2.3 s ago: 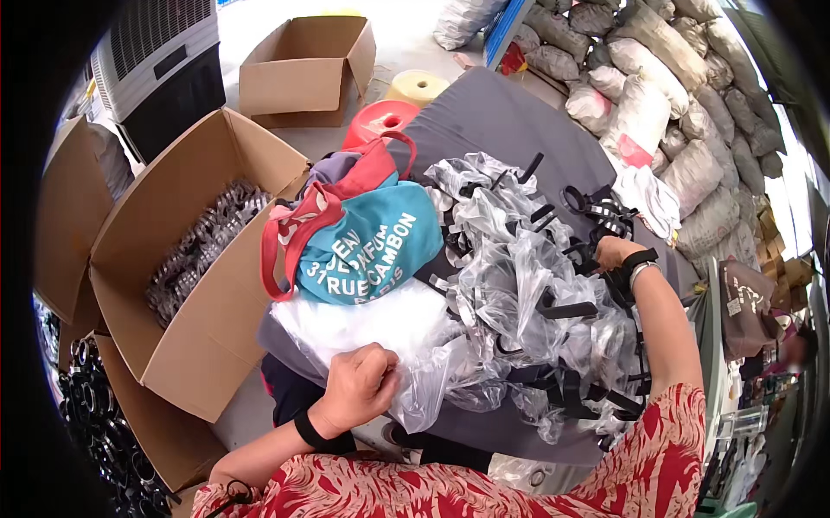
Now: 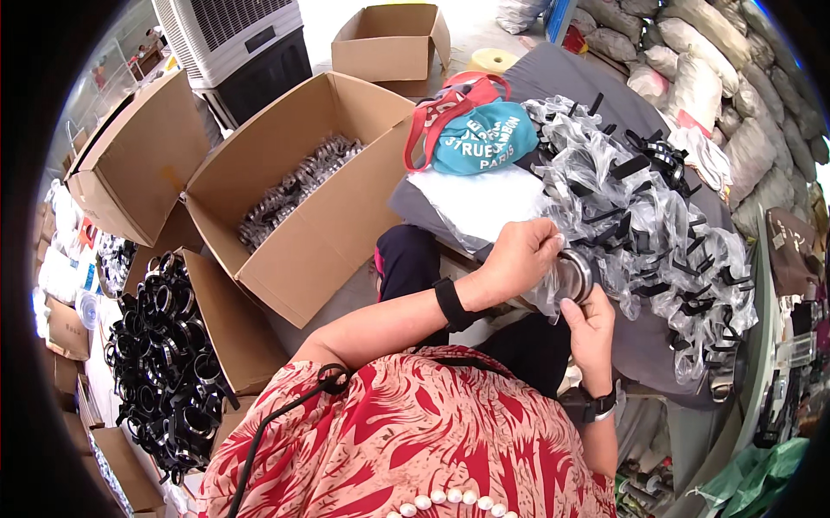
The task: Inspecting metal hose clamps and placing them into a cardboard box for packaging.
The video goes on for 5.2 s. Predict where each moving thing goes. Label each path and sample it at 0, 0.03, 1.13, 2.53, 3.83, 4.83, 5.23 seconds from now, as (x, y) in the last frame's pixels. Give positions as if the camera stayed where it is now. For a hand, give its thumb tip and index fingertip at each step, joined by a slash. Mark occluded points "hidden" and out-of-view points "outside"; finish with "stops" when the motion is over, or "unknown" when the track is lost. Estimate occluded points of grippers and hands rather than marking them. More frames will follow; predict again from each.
metal ring clamp with black handle: (572, 276) (565, 278) (647, 305) hidden hidden hidden hidden
clear plastic bag: (546, 285) (545, 285) (645, 315) hidden hidden hidden hidden
metal ring clamp with black handle: hidden hidden hidden hidden (653, 148) (556, 212) (569, 237)
clear plastic bag: hidden hidden hidden (511, 215) (511, 218) (507, 246) (523, 243)
left hand: (562, 243)/(553, 246) (561, 242)/(553, 244) (520, 254)/(521, 252) (497, 230)/(485, 228) (498, 218)/(497, 210) (526, 204)/(521, 209) (521, 191)/(523, 204)
right hand: (570, 298)/(571, 290) (563, 299)/(567, 297) (652, 331)/(655, 322) (644, 190)/(647, 187) (666, 169)/(667, 164) (552, 249)/(548, 218) (555, 270)/(559, 248)

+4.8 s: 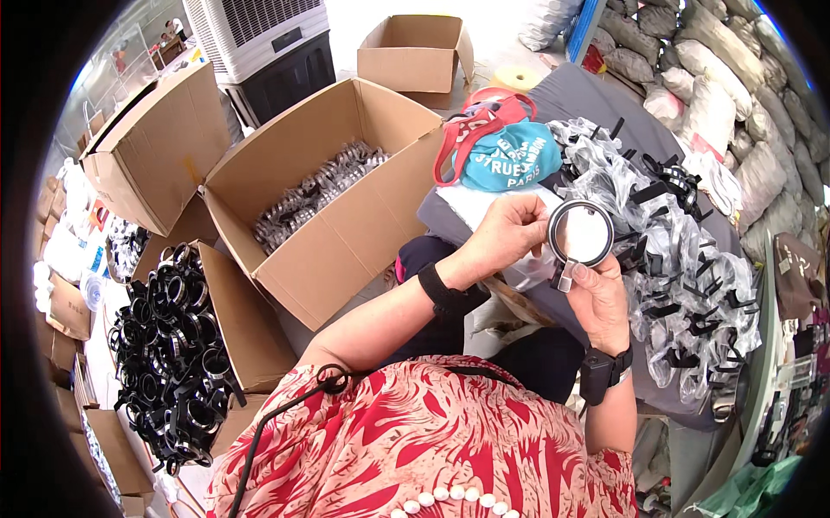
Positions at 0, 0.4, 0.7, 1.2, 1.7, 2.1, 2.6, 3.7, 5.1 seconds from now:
metal ring clamp with black handle: (581, 233) (590, 257) (590, 262) (601, 271) (675, 343) (667, 339) hidden hidden hidden
clear plastic bag: (532, 263) (547, 260) (551, 290) (578, 270) (664, 352) (659, 356) hidden hidden hidden
metal ring clamp with black handle: hidden hidden hidden hidden hidden hidden (656, 159) (686, 185) (597, 248)
left hand: (552, 223)/(547, 228) (549, 211)/(549, 223) (567, 227)/(563, 230) (598, 333)/(597, 323) (545, 250)/(536, 239) (522, 241)/(517, 241) (523, 244)/(516, 242) (516, 231)/(516, 225) (533, 204)/(528, 218)
right hand: (576, 268)/(573, 238) (575, 288)/(580, 268) (590, 292)/(587, 265) (594, 296)/(604, 276) (679, 355)/(681, 351) (684, 350)/(685, 337) (686, 171)/(681, 162) (692, 184)/(692, 166) (581, 270)/(584, 267)

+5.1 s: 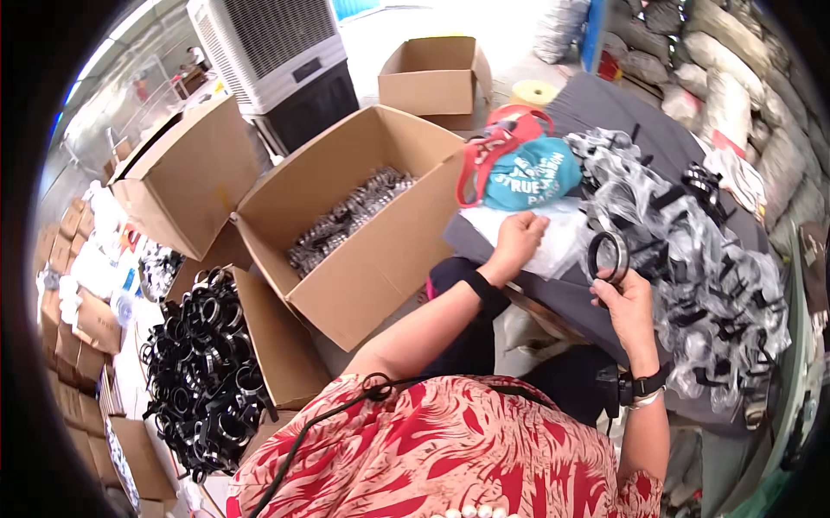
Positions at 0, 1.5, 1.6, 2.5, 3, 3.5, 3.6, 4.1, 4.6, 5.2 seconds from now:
metal ring clamp with black handle: (607, 256) (599, 285) (604, 287) hidden hidden hidden hidden hidden hidden hidden
clear plastic bag: (560, 243) (588, 267) (581, 265) (542, 263) (553, 269) (563, 280) (564, 280) (567, 274) stops
metal ring clamp with black handle: hidden hidden hidden hidden hidden hidden hidden (690, 182) (675, 191) (690, 125)
left hand: (541, 219)/(538, 234) (588, 234)/(579, 240) (580, 228)/(570, 237) (532, 232)/(528, 238) (541, 243)/(535, 247) (549, 262)/(543, 259) (548, 266)/(543, 263) (541, 283)/(540, 273) (547, 276)/(544, 268) (542, 267)/(539, 263)
right hand: (594, 281)/(596, 277) (597, 312)/(600, 308) (603, 317)/(607, 313) (795, 420)/(795, 423) (810, 295)/(810, 305) (716, 162)/(721, 160) (705, 156)/(711, 155) (681, 166)/(690, 168) (674, 198)/(677, 195) (695, 122)/(701, 132)

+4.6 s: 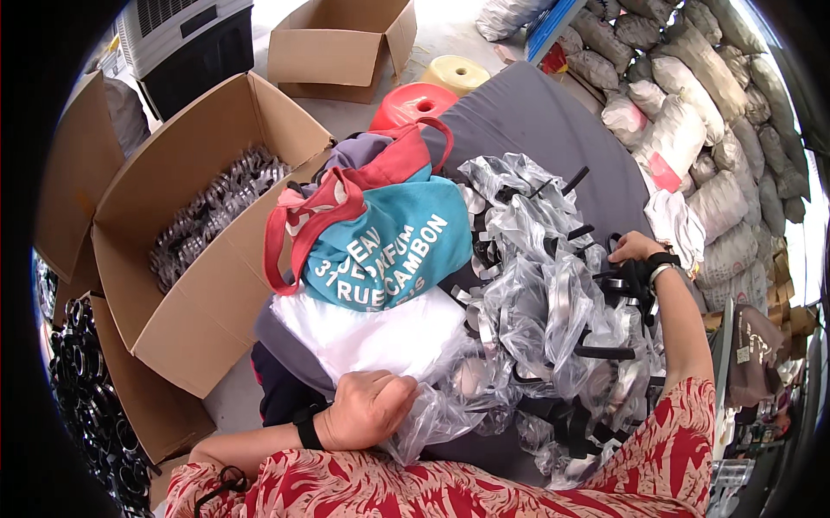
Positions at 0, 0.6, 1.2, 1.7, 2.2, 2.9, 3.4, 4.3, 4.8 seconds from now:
clear plastic bag: (431, 421) (429, 407) (425, 393) (423, 388) (431, 387) (406, 454) (445, 458) hidden hidden
metal ring clamp with black handle: (619, 253) (680, 207) outside (426, 498) (438, 502) (447, 462) (473, 452) hidden hidden
left hand: (413, 396)/(408, 391) (408, 380)/(403, 379) (409, 359)/(402, 360) (414, 356)/(403, 357) (415, 349)/(407, 346) (445, 406)/(430, 404) outside/(459, 513) (418, 343)/(407, 336) (417, 350)/(396, 346)
right hand: (614, 262)/(619, 256) (689, 208)/(689, 220) outside (447, 481)/(429, 489) outside/(439, 512) (438, 486)/(441, 467) (475, 476)/(476, 460) (633, 446)/(633, 439) (716, 463)/(723, 455)

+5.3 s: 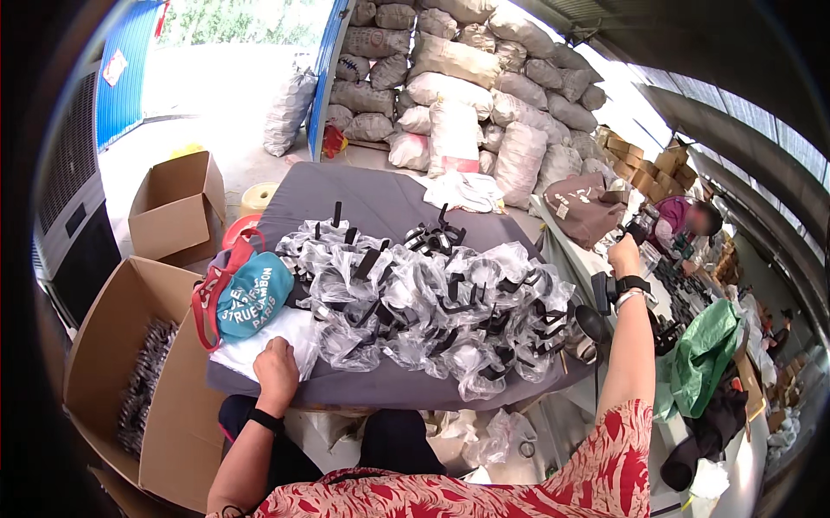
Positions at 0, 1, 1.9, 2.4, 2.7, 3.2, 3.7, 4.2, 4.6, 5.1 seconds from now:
metal ring clamp with black handle: (633, 233) (614, 243) hidden hidden hidden hidden hidden hidden hidden hidden
metal ring clamp with black handle: hidden hidden hidden hidden hidden (418, 240) (457, 227) (443, 231) (442, 179) (394, 330)
left hand: (289, 349)/(285, 352) (285, 345)/(281, 347) (279, 345)/(279, 347) (281, 339)/(281, 336) (288, 346)/(288, 348) (290, 350)/(286, 352) (295, 353)/(286, 356) (297, 356)/(288, 361) (299, 342)/(290, 349) (261, 339)/(232, 290)
right hand: (616, 247)/(624, 236) (614, 240)/(619, 236) (471, 248)/(461, 231) (369, 396)/(341, 380) outside (420, 185)/(433, 192) (461, 235)/(462, 232) (449, 224)/(450, 224) (469, 173)/(469, 172) (436, 307)/(430, 307)

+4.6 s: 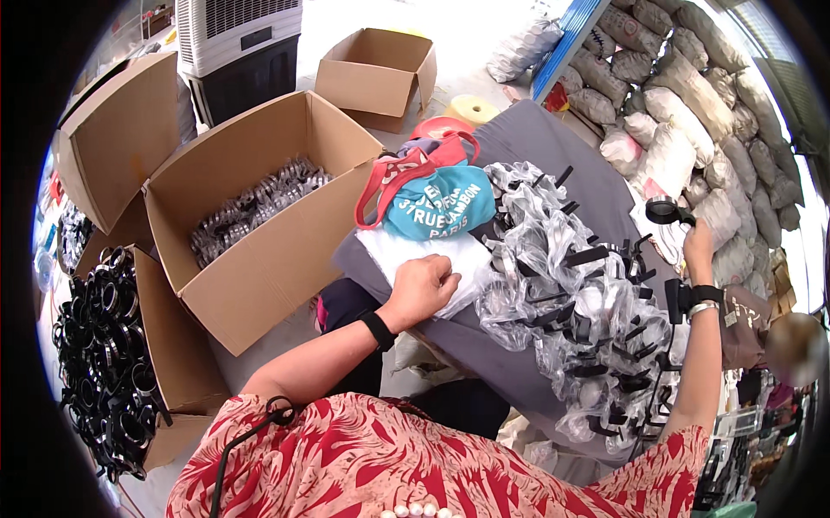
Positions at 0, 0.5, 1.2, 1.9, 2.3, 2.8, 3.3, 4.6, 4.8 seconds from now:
metal ring clamp with black handle: (663, 211) (560, 335) (507, 352) (493, 339) (483, 338) (493, 336) (512, 342) (513, 353) (526, 337)
clear plastic bag: hidden hidden hidden hidden hidden (489, 301) (489, 301) (446, 274) (471, 276)
left hand: (451, 278)/(438, 279) (460, 287)/(450, 204) unknown
right hand: (688, 223)/(687, 222) (620, 348)/(612, 342) (507, 392)/(529, 360) (528, 357)/(507, 360) (509, 358)/(495, 364) (504, 360)/(498, 368) (523, 371)/(515, 370) (513, 380)/(509, 370) (517, 372)/(524, 347)

